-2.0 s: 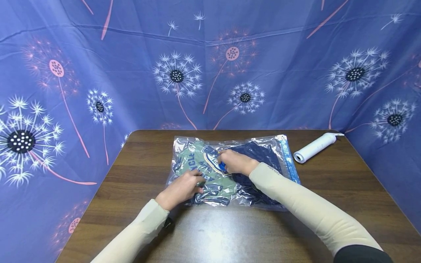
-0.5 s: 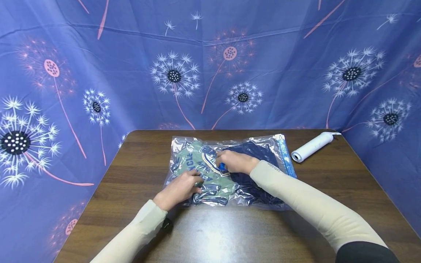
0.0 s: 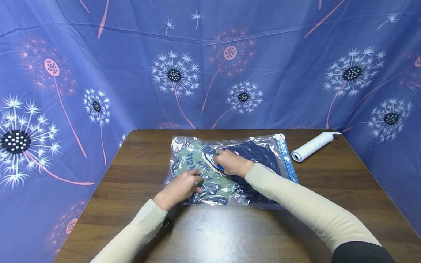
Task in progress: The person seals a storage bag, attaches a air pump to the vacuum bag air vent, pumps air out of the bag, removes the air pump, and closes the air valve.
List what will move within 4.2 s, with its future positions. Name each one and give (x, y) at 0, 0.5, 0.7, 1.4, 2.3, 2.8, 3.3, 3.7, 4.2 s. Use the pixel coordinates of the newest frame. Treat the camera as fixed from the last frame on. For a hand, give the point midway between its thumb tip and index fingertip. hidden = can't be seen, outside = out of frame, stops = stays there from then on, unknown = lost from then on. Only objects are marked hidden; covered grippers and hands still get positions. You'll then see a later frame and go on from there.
clear vacuum bag with clothes: (229, 169) (229, 169) (229, 169) (229, 169) (229, 170) (232, 165) (233, 157) stops
blue valve cap: (222, 166) (223, 166) (223, 166) (223, 165) (223, 165) (225, 159) (227, 152) stops
left hand: (207, 188) (207, 188) (207, 188) (207, 188) (202, 188) (205, 183) (208, 172) stops
right hand: (224, 169) (226, 168) (226, 168) (225, 166) (245, 174) (260, 182) (261, 172) stops

